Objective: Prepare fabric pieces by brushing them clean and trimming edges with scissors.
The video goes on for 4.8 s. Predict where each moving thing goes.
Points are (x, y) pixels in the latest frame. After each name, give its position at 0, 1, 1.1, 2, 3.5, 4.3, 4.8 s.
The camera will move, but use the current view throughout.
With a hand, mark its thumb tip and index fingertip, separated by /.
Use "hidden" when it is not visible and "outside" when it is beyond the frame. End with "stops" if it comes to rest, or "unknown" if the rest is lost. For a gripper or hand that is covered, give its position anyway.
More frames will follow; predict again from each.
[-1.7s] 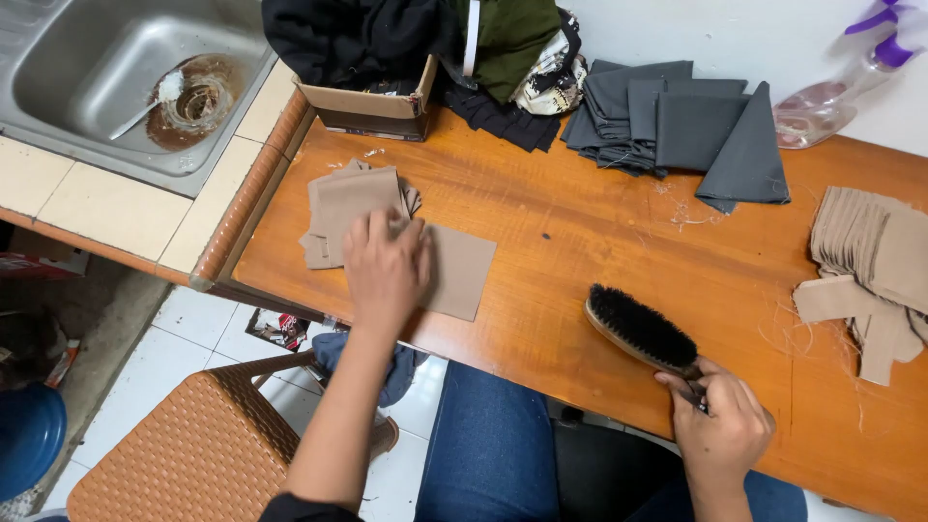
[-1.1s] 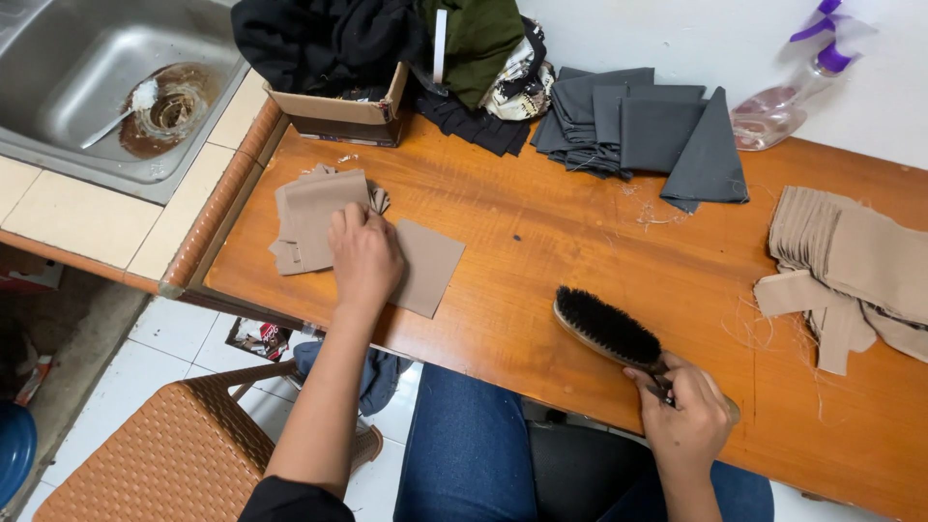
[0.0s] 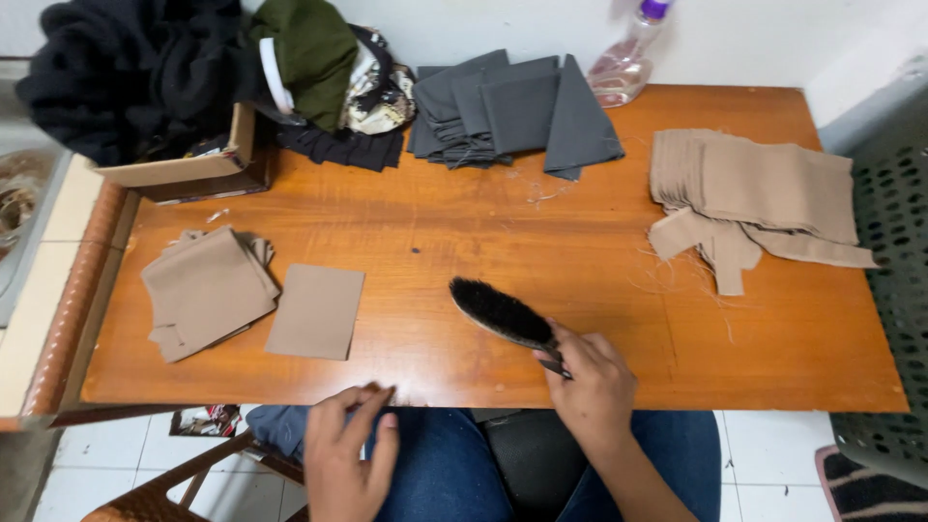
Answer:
wooden brush with black bristles: (519, 323) (471, 249) (469, 248) (448, 267) stops
black thread snips: (555, 367) (800, 248) (798, 246) hidden (666, 281) (649, 372) (738, 408)
tan rectangular fabric piece: (776, 188) (855, 223) (855, 220) (604, 342) (546, 344) (555, 348) (558, 341)
left hand: (388, 417)/(388, 386) (485, 267)/(448, 223) (485, 265)/(446, 224) (530, 357)/(527, 326) (589, 375)/(545, 300) (583, 370)/(555, 304) (572, 350)/(561, 295)
right hand: (539, 347)/(546, 327) (795, 237)/(796, 233) (796, 232)/(794, 231) (592, 410)/(603, 419) (687, 286)/(665, 272) (658, 363)/(631, 322) (918, 517)/outside

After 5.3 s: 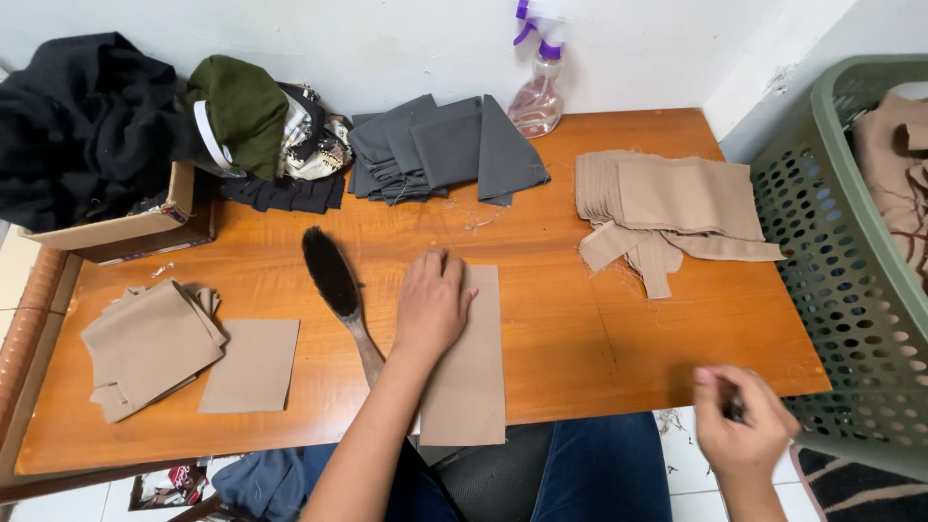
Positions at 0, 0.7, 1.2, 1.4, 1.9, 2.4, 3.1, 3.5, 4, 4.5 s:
black thread snips: (732, 405) (553, 213) (550, 214) (544, 214) (556, 211) (535, 231) (532, 232) (554, 226) (538, 222) (539, 222)
tan rectangular fabric piece: (467, 355) (496, 211) (473, 199) (468, 187) (478, 192) (461, 200) (467, 197) (497, 180) (474, 186) (478, 187)
left hand: (473, 290)/(455, 268) (456, 171)/(498, 187) (472, 194)/(474, 178) (461, 180)/(459, 167) (480, 197)/(476, 178) (441, 160)/(477, 167) (441, 184)/(471, 168) (536, 269)/(530, 200) (420, 196)/(466, 180) (497, 243)/(496, 223)
right hand: (704, 371)/(708, 373) (523, 204)/(527, 206) (522, 208)/(513, 189) (508, 230)/(508, 198) (523, 209)/(528, 182) (505, 235)/(503, 210) (502, 242)/(498, 206) (534, 219)/(532, 189) (518, 211)/(512, 186) (514, 222)/(513, 194)

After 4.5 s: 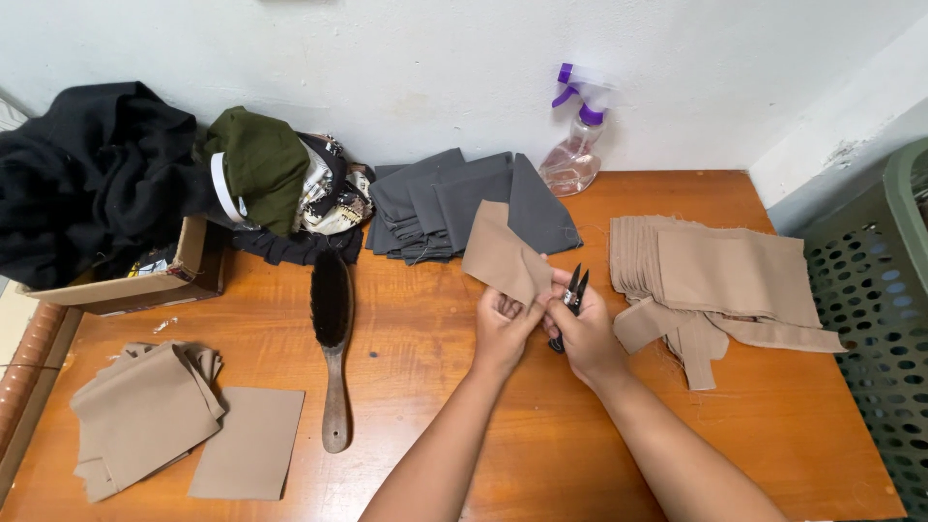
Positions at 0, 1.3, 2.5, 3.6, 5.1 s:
black thread snips: (570, 303) (553, 326) stops
tan rectangular fabric piece: (505, 257) (482, 257) stops
left hand: (521, 315)/(520, 290) (526, 279)/(527, 256) (538, 280)/(532, 254) stops
right hand: (543, 301)/(543, 269) (550, 286)/(532, 315) (551, 282)/(547, 317) stops

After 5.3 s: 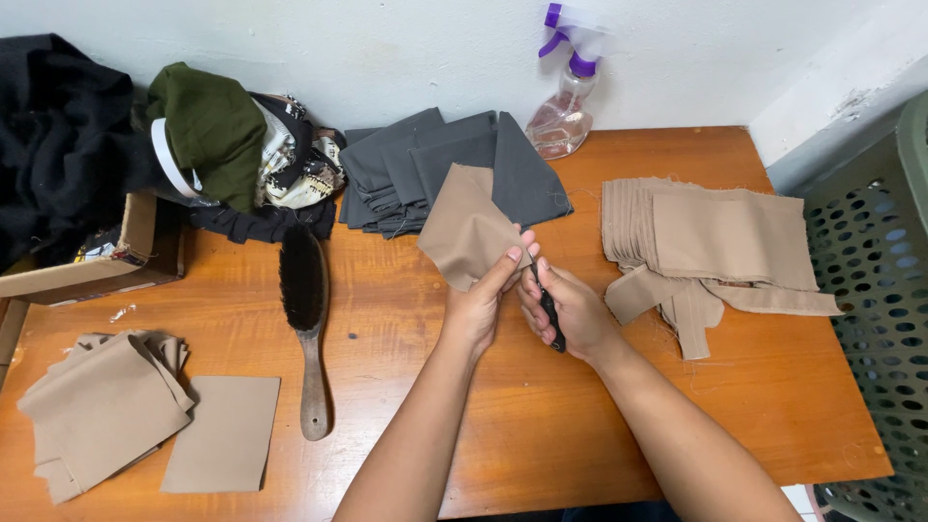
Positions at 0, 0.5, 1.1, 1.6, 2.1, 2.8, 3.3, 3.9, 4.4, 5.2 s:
left hand: (523, 253)/(517, 225) (521, 251)/(515, 225) (521, 251)/(515, 225) (522, 252)/(516, 226) (523, 253)/(522, 228) (529, 256)/(529, 235) (530, 257)/(534, 240) stops

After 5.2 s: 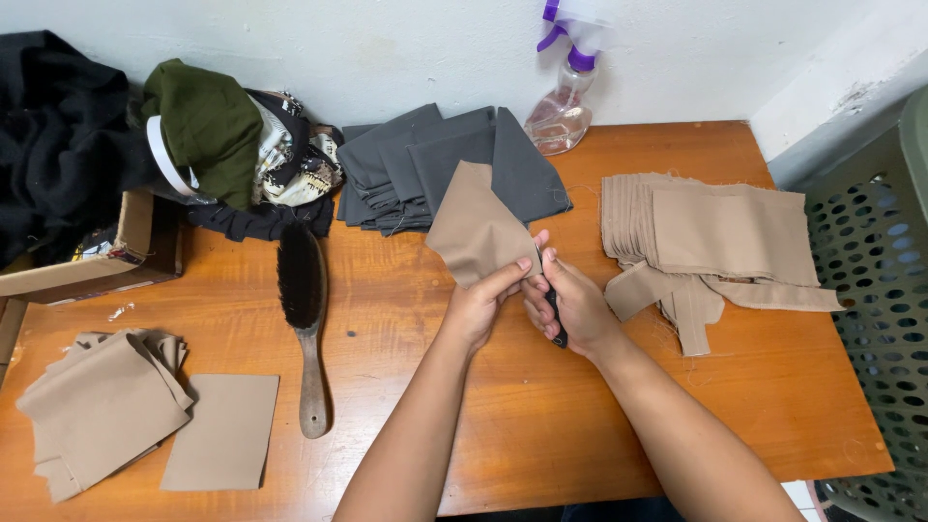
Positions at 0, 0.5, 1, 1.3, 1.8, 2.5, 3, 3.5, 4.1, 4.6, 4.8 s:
left hand: (535, 261)/(536, 235) (537, 260)/(537, 234) (537, 262)/(537, 234) (541, 261)/(543, 234) (531, 256)/(530, 225) (478, 235)/(469, 210) (508, 244)/(478, 218) (523, 250)/(495, 222) (529, 255)/(502, 227) stops
right hand: (547, 245)/(543, 287) (551, 245)/(544, 287) (551, 245)/(545, 287) (551, 245)/(546, 287) (531, 256)/(528, 280) (520, 269)/(517, 286) (548, 245)/(528, 285) (552, 248)/(540, 287) stops

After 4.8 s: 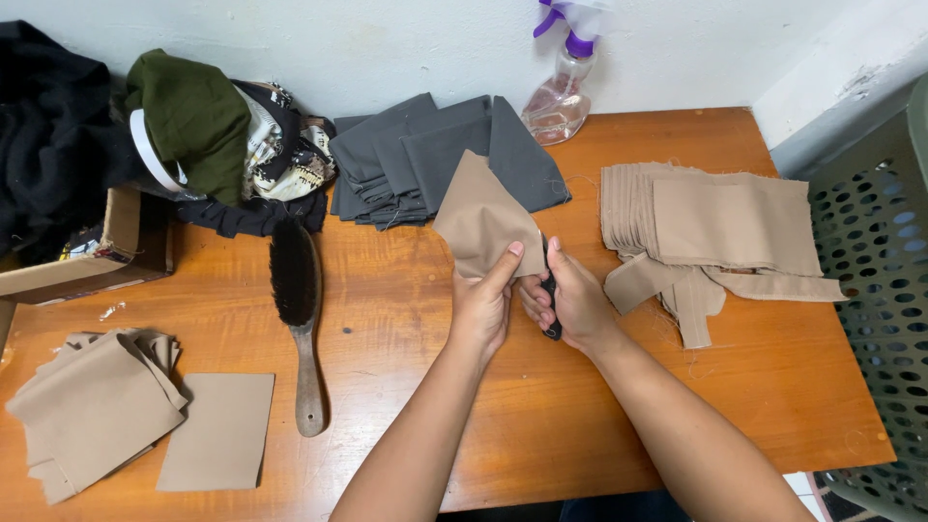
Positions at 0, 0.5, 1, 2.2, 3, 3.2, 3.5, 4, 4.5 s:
tan rectangular fabric piece: (486, 220) (487, 221) (486, 221) (488, 222) (490, 222) (490, 222) (489, 223) (489, 221) (476, 240)
left hand: (531, 248)/(500, 223) (533, 249)/(502, 224) (532, 249)/(502, 224) (527, 250)/(498, 222) (526, 256)/(497, 220) (526, 256)/(498, 221) (526, 256)/(497, 221) (515, 258)/(492, 215) (481, 247)/(459, 213)
right hand: (554, 240)/(545, 279) (553, 239)/(546, 279) (554, 239)/(545, 280) (555, 235)/(546, 283) (555, 234)/(547, 282) (554, 234)/(546, 282) (555, 233)/(546, 282) (534, 248)/(531, 263) (522, 269)/(529, 274)

